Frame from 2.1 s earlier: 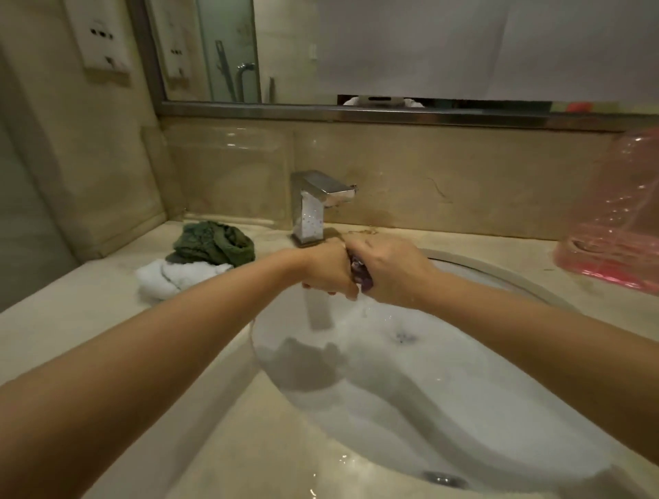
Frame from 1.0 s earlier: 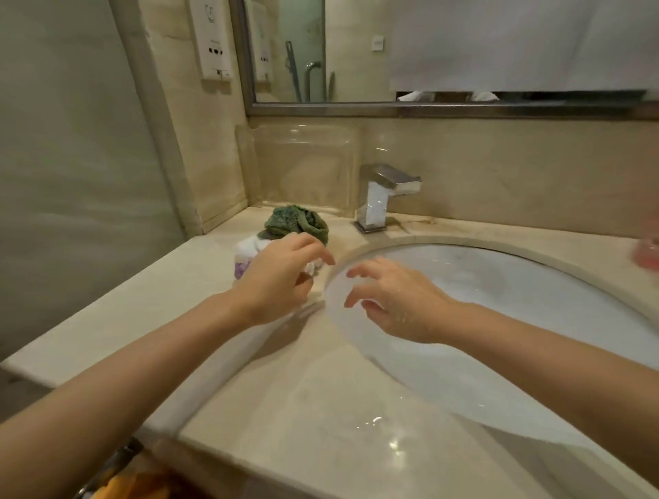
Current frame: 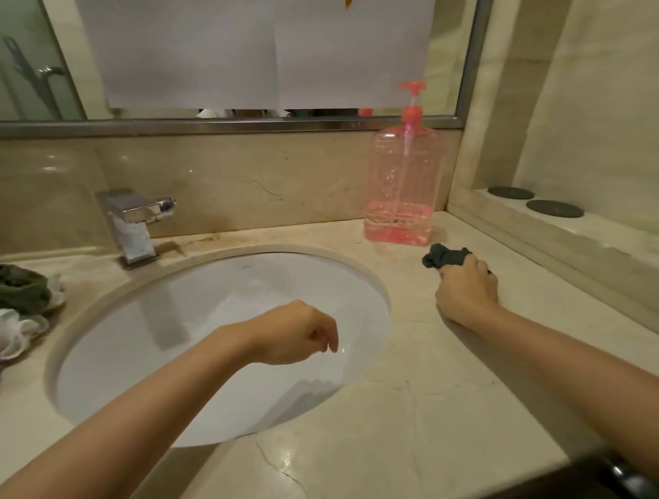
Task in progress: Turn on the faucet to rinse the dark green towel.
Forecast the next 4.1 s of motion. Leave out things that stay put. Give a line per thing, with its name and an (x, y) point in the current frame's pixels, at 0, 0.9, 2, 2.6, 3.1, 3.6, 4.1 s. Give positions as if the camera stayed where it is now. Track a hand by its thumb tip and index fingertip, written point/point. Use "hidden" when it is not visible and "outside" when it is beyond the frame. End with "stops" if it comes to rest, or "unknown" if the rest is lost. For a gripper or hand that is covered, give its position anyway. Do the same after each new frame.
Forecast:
dark green towel: (451, 258) (145, 284) (164, 292) (168, 292) (152, 310) (154, 281) (144, 295)
left hand: (319, 333)/(336, 347) (143, 274)/(135, 274) (163, 279)/(166, 274) (149, 273)/(165, 269) (134, 283)/(156, 286) (161, 279)/(172, 282) (125, 259)/(135, 262)
right hand: (449, 281)/(443, 274) (180, 250)/(161, 212) (182, 256)/(177, 274) (196, 249)/(185, 265) (168, 262)/(166, 265) (198, 242)/(165, 250) (178, 269)/(151, 302)

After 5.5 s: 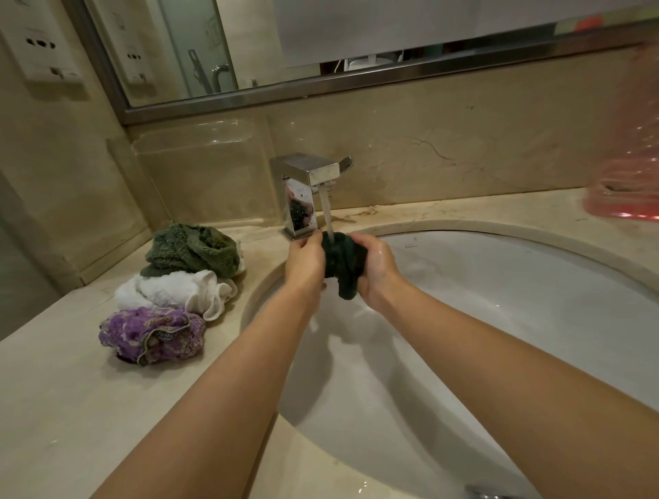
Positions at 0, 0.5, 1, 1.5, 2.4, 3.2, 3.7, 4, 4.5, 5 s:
dark green towel: (344, 259) (334, 266) (343, 253) (341, 253) (330, 247) (321, 249) (339, 262) (335, 258) (336, 262) (342, 263)
left hand: (317, 234)/(319, 236) (315, 239)/(322, 243) (328, 229)/(307, 235) (323, 246)/(326, 253) (292, 222)/(308, 228) (331, 231)/(311, 234) (330, 222)/(332, 233) (300, 223)/(316, 231) (296, 229)/(314, 239) (327, 226)/(366, 248)
right hand: (348, 235)/(334, 242) (337, 242)/(340, 229) (337, 252)/(350, 235) (348, 227)/(341, 231) (356, 224)/(336, 255) (341, 232)/(327, 242) (333, 230)/(319, 245) (356, 241)/(342, 244) (346, 255)/(332, 244) (349, 234)/(325, 239)

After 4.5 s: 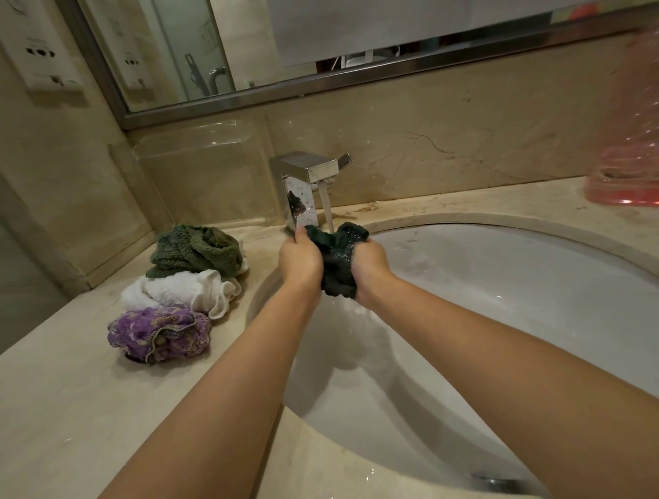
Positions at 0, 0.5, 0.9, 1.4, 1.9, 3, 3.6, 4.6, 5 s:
dark green towel: (338, 258) (344, 259) (335, 264) (337, 272) (353, 270) (338, 269) (336, 263) (336, 248) (318, 253)
left hand: (297, 226)/(315, 237) (328, 222)/(367, 243) (327, 237)/(351, 245) (321, 227)/(328, 238) (317, 224)/(332, 247) (313, 231)/(330, 245) (307, 218)/(327, 227) (303, 239)/(337, 251) (301, 221)/(334, 227)
right hand: (347, 250)/(333, 241) (350, 230)/(326, 236) (338, 230)/(342, 219) (332, 226)/(320, 254) (366, 228)/(356, 237) (346, 248)/(345, 249) (334, 232)/(325, 239) (324, 211)/(328, 229) (299, 216)/(292, 233)

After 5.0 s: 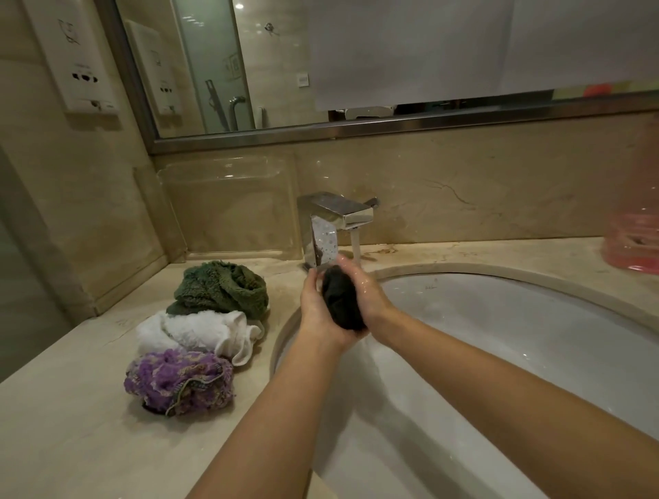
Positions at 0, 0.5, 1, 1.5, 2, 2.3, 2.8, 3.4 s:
dark green towel: (342, 297) (346, 292) (357, 293) (440, 320) (490, 274) (487, 287) (427, 328) (182, 330)
left hand: (327, 263)/(359, 271) (334, 250)/(357, 268) (368, 266)/(371, 270) (466, 293)/(458, 262) (475, 243)/(466, 253) (464, 262)/(468, 288) (408, 330)/(422, 345) (157, 304)/(158, 307)
right hand: (327, 259)/(317, 275) (374, 223)/(375, 193) (370, 254)/(371, 232) (430, 359)/(405, 331) (476, 303)/(491, 296) (479, 296)/(477, 301) (444, 312)/(429, 303) (218, 347)/(202, 321)

